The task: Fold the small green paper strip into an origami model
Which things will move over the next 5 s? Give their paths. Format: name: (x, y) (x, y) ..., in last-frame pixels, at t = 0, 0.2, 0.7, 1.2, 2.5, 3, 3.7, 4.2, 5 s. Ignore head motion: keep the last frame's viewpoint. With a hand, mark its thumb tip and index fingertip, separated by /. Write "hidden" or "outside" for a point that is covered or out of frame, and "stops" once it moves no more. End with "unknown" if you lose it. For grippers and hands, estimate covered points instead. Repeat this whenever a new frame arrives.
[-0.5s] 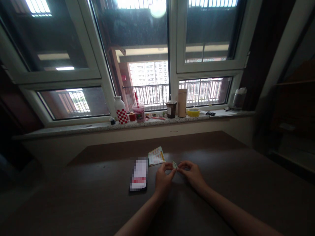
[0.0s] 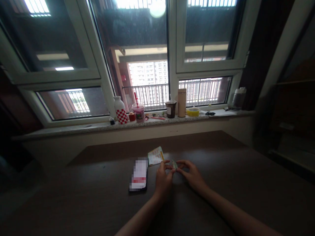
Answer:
left hand: (173, 170)/(170, 163) (173, 171)/(171, 163) (174, 170)/(172, 165) (175, 170)/(177, 166) (176, 170)/(177, 169) (175, 169)/(175, 170) (175, 168)/(174, 169) (175, 169)/(176, 169) (173, 168)/(174, 167)

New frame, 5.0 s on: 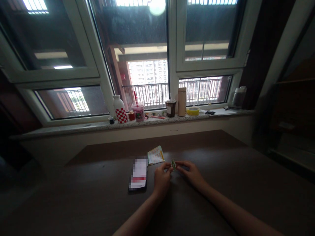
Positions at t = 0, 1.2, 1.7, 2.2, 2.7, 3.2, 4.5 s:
right hand: (177, 167)/(175, 164) (177, 168)/(177, 167) (179, 167)/(178, 163) (178, 167)/(178, 166) (179, 168)/(179, 169) (179, 168)/(179, 168) (178, 167)/(178, 166)

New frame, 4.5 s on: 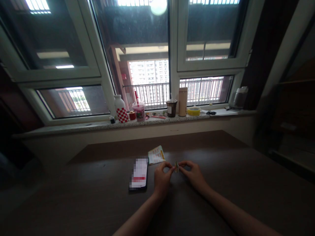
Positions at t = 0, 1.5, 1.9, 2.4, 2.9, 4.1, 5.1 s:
left hand: (174, 167)/(173, 168) (176, 167)/(176, 169) (175, 167)/(176, 169) (175, 166)/(176, 168) (176, 167)/(178, 168) (180, 170)/(180, 172) (177, 169)/(179, 170)

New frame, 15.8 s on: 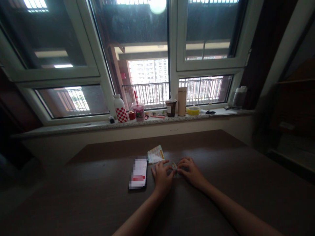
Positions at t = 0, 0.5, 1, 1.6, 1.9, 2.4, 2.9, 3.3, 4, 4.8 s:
left hand: (174, 171)/(174, 171) (177, 172)/(176, 173) (172, 168)/(172, 164) (175, 168)/(175, 167) stops
right hand: (177, 170)/(177, 170) (179, 170)/(178, 171) (178, 165)/(180, 166) (178, 166)/(177, 166) (178, 166)/(178, 164) (178, 166)/(178, 162) (178, 167)/(178, 164) (180, 168)/(179, 167) (179, 167)/(178, 167) (177, 167)/(181, 164)

